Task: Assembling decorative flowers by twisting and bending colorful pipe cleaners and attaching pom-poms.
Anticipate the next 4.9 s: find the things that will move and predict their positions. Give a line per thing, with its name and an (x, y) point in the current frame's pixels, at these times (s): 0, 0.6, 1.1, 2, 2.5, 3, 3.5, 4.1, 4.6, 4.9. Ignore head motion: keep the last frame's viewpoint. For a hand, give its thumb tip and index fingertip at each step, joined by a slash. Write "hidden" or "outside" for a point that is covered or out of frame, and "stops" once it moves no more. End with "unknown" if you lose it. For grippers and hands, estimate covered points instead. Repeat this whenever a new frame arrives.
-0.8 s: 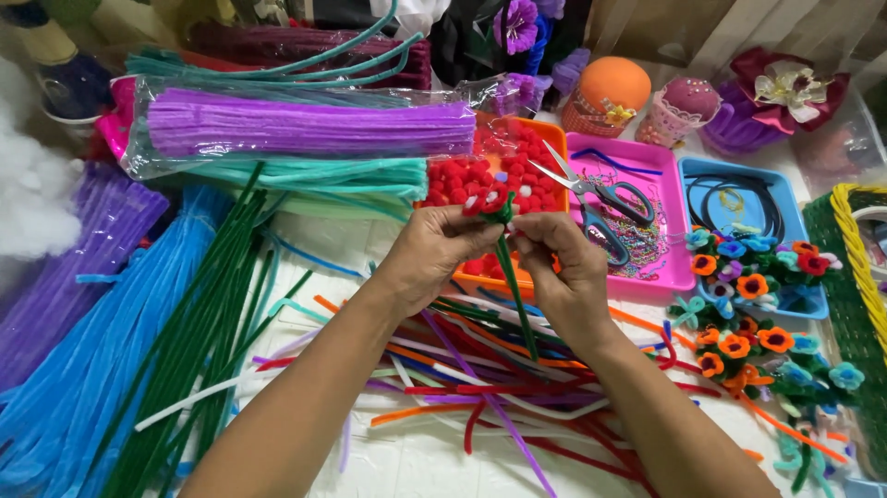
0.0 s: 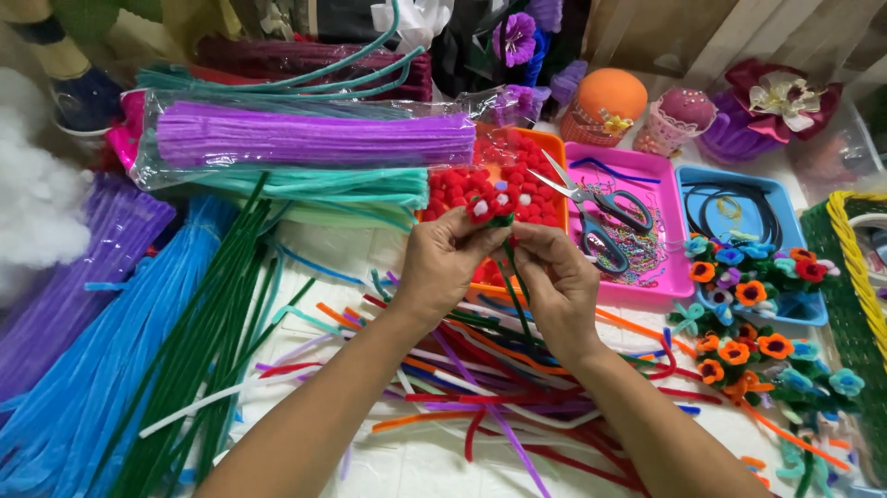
red pipe-cleaner flower with green leaves: (496, 213) (497, 207) (498, 208) (501, 218) (509, 222) (550, 302) (526, 279) (523, 229) (566, 329) (554, 295)
left hand: (507, 231)/(507, 213) (504, 226)/(504, 213) (507, 234)/(499, 221) (506, 242)/(507, 233) (499, 244)/(499, 234) (528, 296)/(533, 289) (504, 269)/(500, 272) (507, 234)/(511, 232) (540, 318)/(542, 322) (504, 268)/(500, 269)
right hand: (520, 251)/(513, 226) (532, 250)/(524, 222) (511, 263)/(515, 235) (523, 255)/(513, 243) (532, 248)/(528, 250) (545, 265)/(532, 283) (531, 258)/(542, 257) (538, 268)/(534, 282) (545, 270)/(542, 299) (516, 254)/(530, 257)

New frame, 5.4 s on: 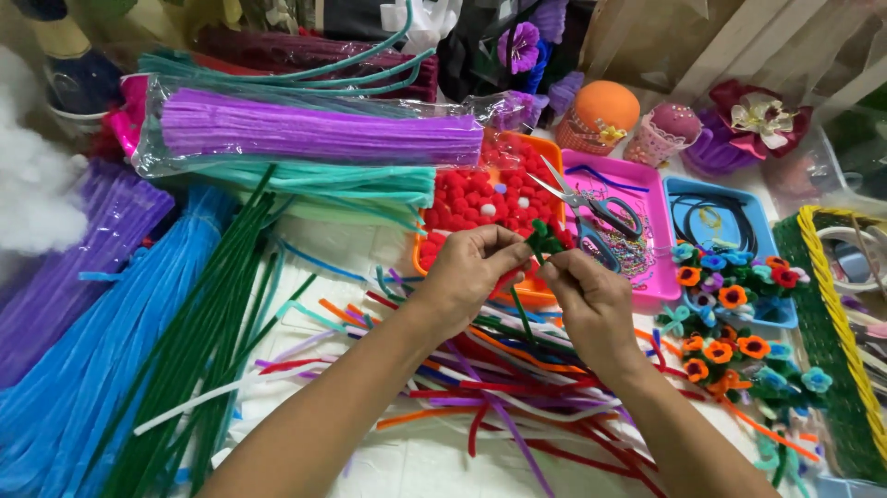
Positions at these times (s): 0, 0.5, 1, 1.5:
red pipe-cleaner flower with green leaves: (543, 241) (570, 243) (566, 279) (542, 244)
left hand: (531, 247)/(531, 247) (551, 257)/(552, 254) (544, 288)/(546, 292) (529, 259)/(530, 257)
right hand: (552, 268)/(546, 281) (561, 268)/(552, 274) (533, 286)/(532, 292) (557, 258)/(554, 217)

